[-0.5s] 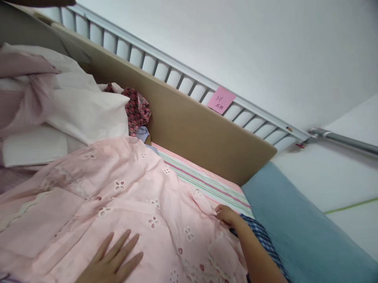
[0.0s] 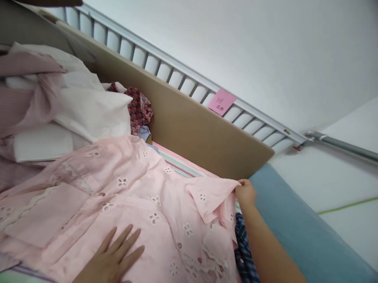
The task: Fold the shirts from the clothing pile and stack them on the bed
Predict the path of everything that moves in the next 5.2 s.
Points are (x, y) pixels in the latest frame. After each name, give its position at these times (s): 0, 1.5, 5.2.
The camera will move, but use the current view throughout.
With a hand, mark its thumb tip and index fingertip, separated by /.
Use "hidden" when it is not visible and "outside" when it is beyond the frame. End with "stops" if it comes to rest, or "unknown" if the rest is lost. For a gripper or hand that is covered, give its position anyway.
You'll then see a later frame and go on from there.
light pink embroidered shirt: (135, 214) hidden (109, 215)
left hand: (128, 281)/(146, 249) outside/(144, 254) (121, 258)/(135, 231)

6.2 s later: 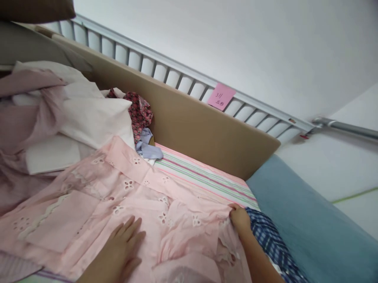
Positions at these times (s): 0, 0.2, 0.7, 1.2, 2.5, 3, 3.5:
light pink embroidered shirt: (136, 218) (135, 221) (143, 217) (136, 218) (150, 228) (148, 214) (143, 225)
left hand: (135, 254)/(146, 233) (132, 257)/(145, 235) (189, 197)/(189, 186) (179, 207)/(180, 196) (75, 180)/(81, 168) (107, 155)/(105, 155) (112, 149)/(110, 146)
right hand: (231, 212)/(225, 209) (230, 212)/(224, 209) (230, 215)/(225, 211) (232, 206)/(225, 200) unknown

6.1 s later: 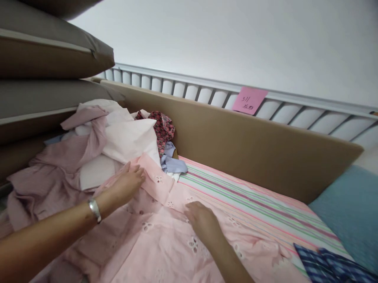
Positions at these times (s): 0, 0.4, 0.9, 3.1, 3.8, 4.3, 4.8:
light pink embroidered shirt: (168, 236) (162, 236) (173, 257) (166, 247) (194, 275) (190, 257) (184, 251)
left hand: (145, 182)/(150, 181) (186, 205)/(182, 189) (195, 247)/(203, 225) unknown
right hand: (192, 208)/(188, 208) (241, 236)/(232, 228) (295, 259)/(284, 239) (282, 246)/(283, 249) outside/(262, 260) (270, 242)/(267, 246) (261, 234)/(259, 239)

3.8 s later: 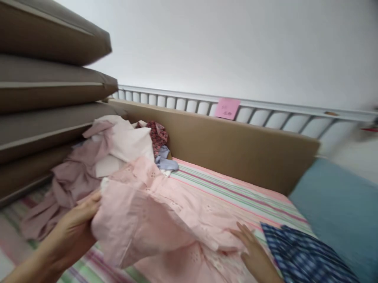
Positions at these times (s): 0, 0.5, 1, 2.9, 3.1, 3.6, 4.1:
light pink embroidered shirt: (165, 224) (168, 222) (168, 223) (181, 233) (194, 240) (197, 254) (197, 252)
left hand: (105, 201)/(114, 193) (134, 163)/(130, 164) (136, 162)/(137, 165) (157, 177)/(154, 175) (184, 214)/(184, 204) (151, 204)/(151, 196) (128, 226)/(120, 234)
right hand: (243, 250)/(229, 232) (232, 215)/(232, 220) (229, 213)/(229, 218) unknown

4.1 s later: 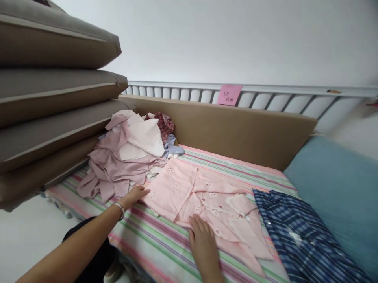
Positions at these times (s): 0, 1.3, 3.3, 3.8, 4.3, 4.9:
light pink embroidered shirt: (201, 204) (184, 220) (175, 216) (148, 205) (150, 209) (148, 208)
left hand: (150, 190)/(145, 195) (156, 175)/(154, 182) (165, 212)/(166, 196) (143, 173)/(154, 182) (146, 185)/(145, 185) (143, 183)/(144, 184)
right hand: (192, 230)/(189, 218) (130, 234)/(131, 221) (234, 226)/(238, 229) (136, 203)/(138, 195) (151, 251)/(150, 233) (144, 248)/(140, 242)

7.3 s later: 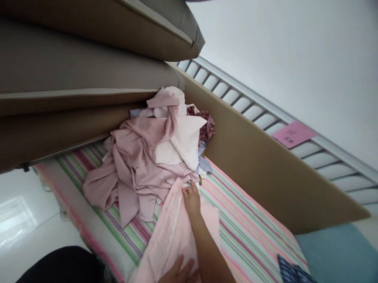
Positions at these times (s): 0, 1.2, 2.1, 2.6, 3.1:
light pink embroidered shirt: (180, 240) (193, 278) (191, 269) (193, 275) (198, 282)
right hand: (183, 190)/(182, 192) outside outside outside outside

